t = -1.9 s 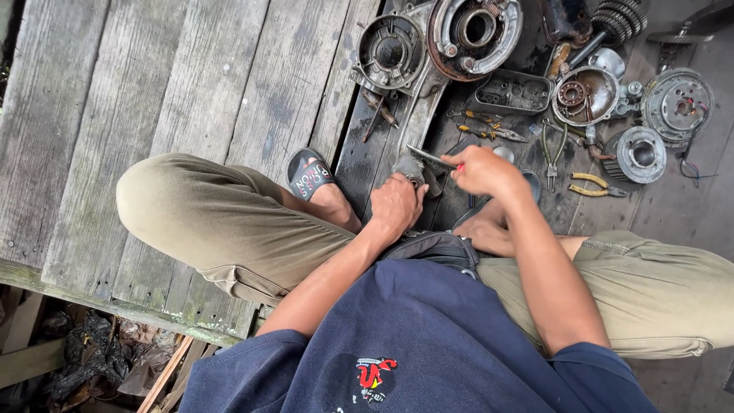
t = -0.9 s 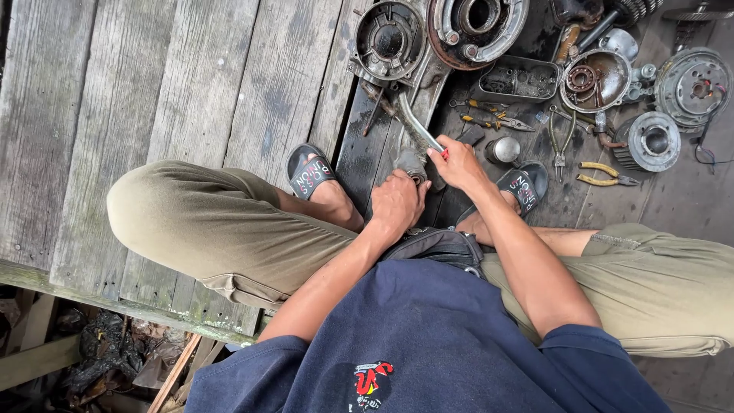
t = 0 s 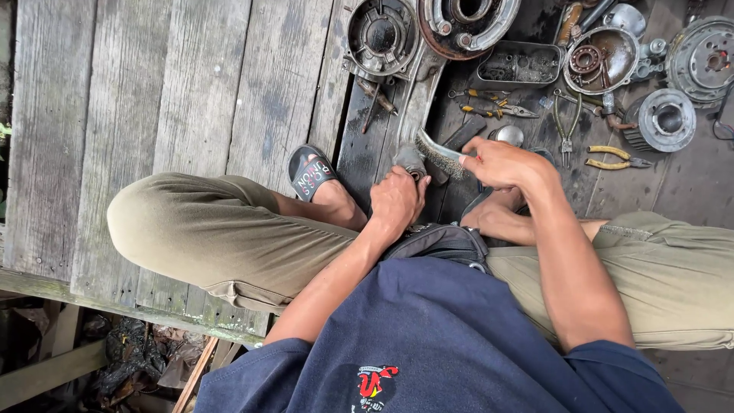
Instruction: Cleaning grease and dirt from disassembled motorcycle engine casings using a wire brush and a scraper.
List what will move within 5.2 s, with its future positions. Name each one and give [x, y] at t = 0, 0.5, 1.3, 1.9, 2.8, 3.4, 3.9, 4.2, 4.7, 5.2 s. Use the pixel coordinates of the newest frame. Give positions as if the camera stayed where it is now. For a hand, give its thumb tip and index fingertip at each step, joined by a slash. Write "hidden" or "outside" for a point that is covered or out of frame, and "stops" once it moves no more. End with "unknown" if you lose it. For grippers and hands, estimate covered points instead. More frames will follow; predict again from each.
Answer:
wire brush with red handle: [452, 156] [444, 156] [444, 156] [438, 153] [439, 169] [432, 158] [420, 137] [429, 155] [422, 153] [427, 151]
left hand: [430, 181]/[398, 179] [430, 181]/[398, 179] [428, 180]/[397, 180] [426, 188]/[396, 180] [422, 184]/[391, 178] [418, 176]/[389, 178] [416, 175]/[385, 177] [416, 173]/[383, 177] [424, 176]/[390, 178] [425, 178]/[388, 179]
right hand: [472, 155]/[475, 154] [459, 154]/[447, 154] [458, 154]/[447, 150] [451, 160]/[441, 150] [448, 188]/[443, 174] [439, 174]/[433, 163] [425, 155]/[422, 149] [436, 173]/[433, 175] [430, 171]/[430, 175] [437, 171]/[441, 178]

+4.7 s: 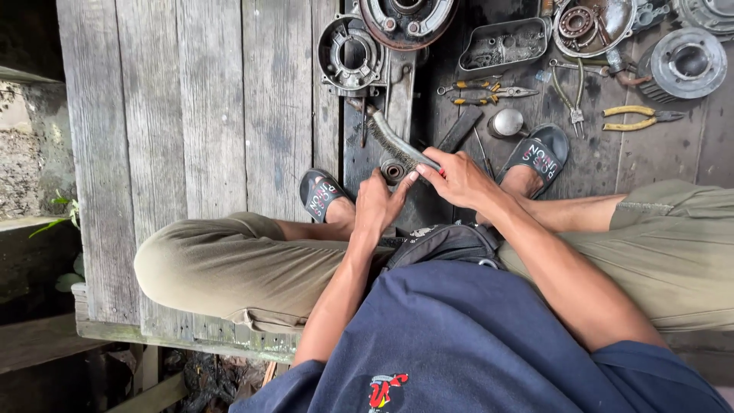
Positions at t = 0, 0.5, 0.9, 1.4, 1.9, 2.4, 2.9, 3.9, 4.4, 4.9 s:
wire brush with red handle: [413, 153] [416, 149] [414, 152] [395, 140] [443, 163] [421, 155] [425, 149] [420, 153] [433, 158] [417, 166]
metal engine casing with brake drum: [397, 61] [392, 61] [390, 62] [401, 68] [395, 72] [402, 76] [418, 53] [416, 59] stops
left hand: [416, 176]/[388, 183] [416, 177]/[385, 185] [416, 177]/[384, 183] [419, 182]/[383, 181] [397, 191]/[369, 171] [399, 181]/[372, 156] [405, 135]/[383, 109] [403, 128]/[391, 106] [409, 125]/[394, 106] [411, 126]/[396, 107]
right hand: [424, 168]/[427, 171] [430, 167]/[436, 174] [431, 168]/[440, 174] [406, 157]/[417, 164] [458, 183]/[451, 164] [432, 173]/[424, 152] [427, 168]/[425, 147] [414, 159]/[410, 156] [431, 161]/[425, 162] [412, 172]/[403, 170]

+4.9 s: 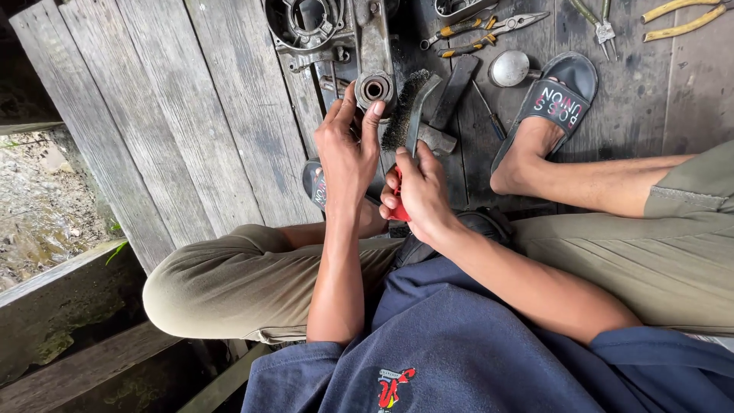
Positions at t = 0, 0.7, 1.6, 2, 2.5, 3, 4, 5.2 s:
wire brush with red handle: [409, 140] [422, 111] [418, 149] [422, 144] [424, 137] [421, 142] [428, 134] [438, 139]
left hand: [381, 104]/[360, 83] [379, 110]/[357, 87] [375, 117]/[353, 93] [373, 120]/[354, 98] [374, 122]/[355, 97] [375, 126]/[356, 102] [397, 143]/[365, 131] [423, 162]/[393, 160]
right hand: [404, 149]/[395, 147] [419, 117]/[409, 117] [414, 160]/[407, 162] [420, 161]/[413, 162] [429, 156]/[426, 122] [431, 162]/[425, 133] [428, 141]/[429, 112] [441, 146]/[445, 121]

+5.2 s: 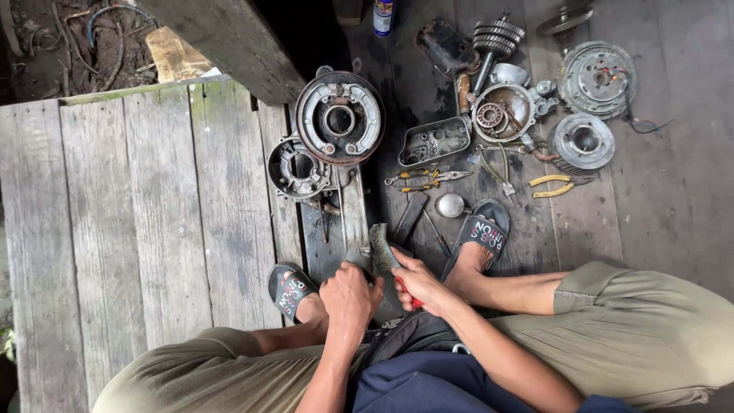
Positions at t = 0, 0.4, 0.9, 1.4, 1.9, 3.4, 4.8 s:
wire brush with red handle: [391, 263] [389, 252] [396, 262] [397, 253] [396, 253] [395, 238] [375, 228]
metal engine casing with brake drum: [338, 170] [342, 169] [346, 163] [344, 155] [344, 155] [344, 155] [343, 162]
left hand: [379, 281]/[353, 277] [379, 276]/[355, 279] [378, 273]/[358, 275] [354, 275]/[335, 263] [215, 214]/[196, 191] [285, 243]/[273, 213] [287, 226]/[272, 227]
right hand: [394, 269]/[395, 249] [395, 264]/[389, 237] [401, 273]/[395, 245] [400, 264]/[399, 243] [401, 269]/[393, 242] [404, 251]/[395, 222] [403, 237]/[386, 225]

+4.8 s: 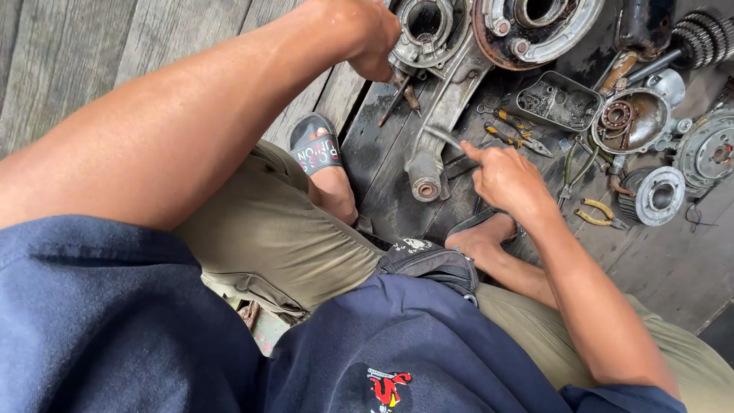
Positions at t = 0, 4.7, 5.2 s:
wire brush with red handle: [461, 147] [448, 140] [454, 139]
right hand: [488, 174]/[469, 151] [487, 157]/[467, 143] [488, 157]/[466, 143]

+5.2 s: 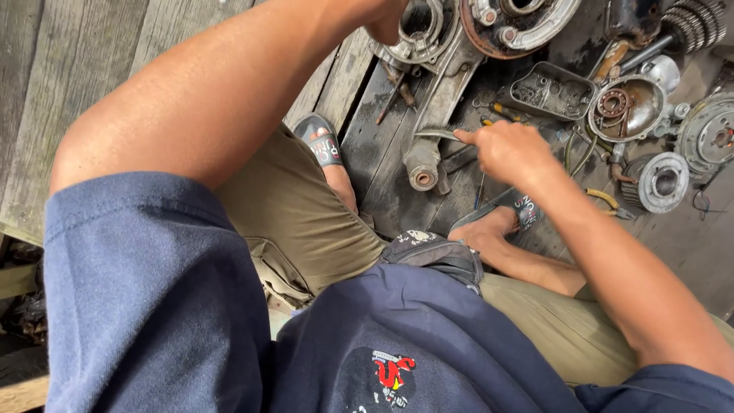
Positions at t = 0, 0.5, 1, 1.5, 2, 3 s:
wire brush with red handle: [453, 135] [461, 144] [447, 143] [443, 144] [466, 162] [469, 121]
right hand: [486, 151]/[465, 140] [484, 159]/[467, 146] [474, 154]/[458, 145] [470, 159]/[453, 146] [486, 177]/[471, 164] [481, 146]/[473, 128]

